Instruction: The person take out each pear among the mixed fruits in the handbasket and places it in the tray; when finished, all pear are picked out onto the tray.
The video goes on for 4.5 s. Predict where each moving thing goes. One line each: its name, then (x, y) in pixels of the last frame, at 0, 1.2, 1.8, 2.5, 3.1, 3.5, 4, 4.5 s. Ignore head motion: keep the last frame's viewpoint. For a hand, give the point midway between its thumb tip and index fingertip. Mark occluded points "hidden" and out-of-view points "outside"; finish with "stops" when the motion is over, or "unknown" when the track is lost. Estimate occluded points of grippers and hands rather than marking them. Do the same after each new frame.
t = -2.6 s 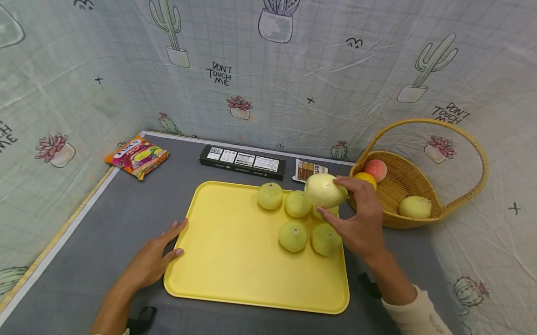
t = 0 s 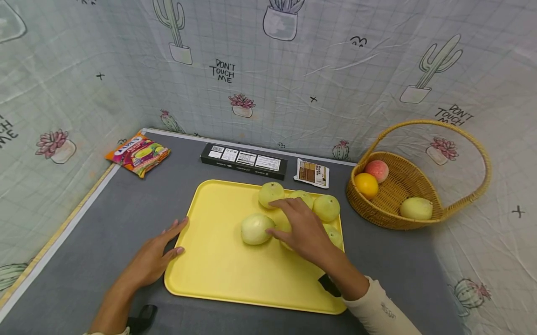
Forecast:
pale yellow-green pear: (416, 209) (416, 209) (418, 208) (405, 200) (403, 192) (392, 183) (342, 183) (284, 194)
right hand: (266, 218) (388, 189) (407, 194) (403, 194) (403, 187) (392, 180) (339, 183) (278, 195)

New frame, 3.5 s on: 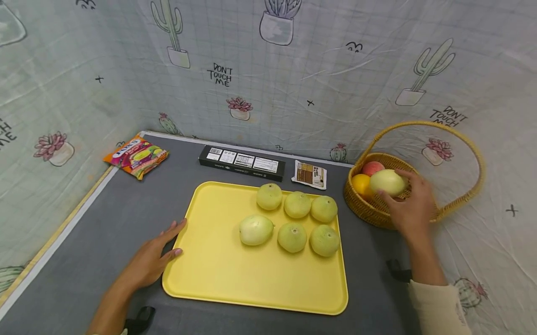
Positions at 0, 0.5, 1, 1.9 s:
pale yellow-green pear: (388, 183) (337, 183) (281, 194) (227, 212)
right hand: (388, 181) (335, 183) (275, 196) (220, 211)

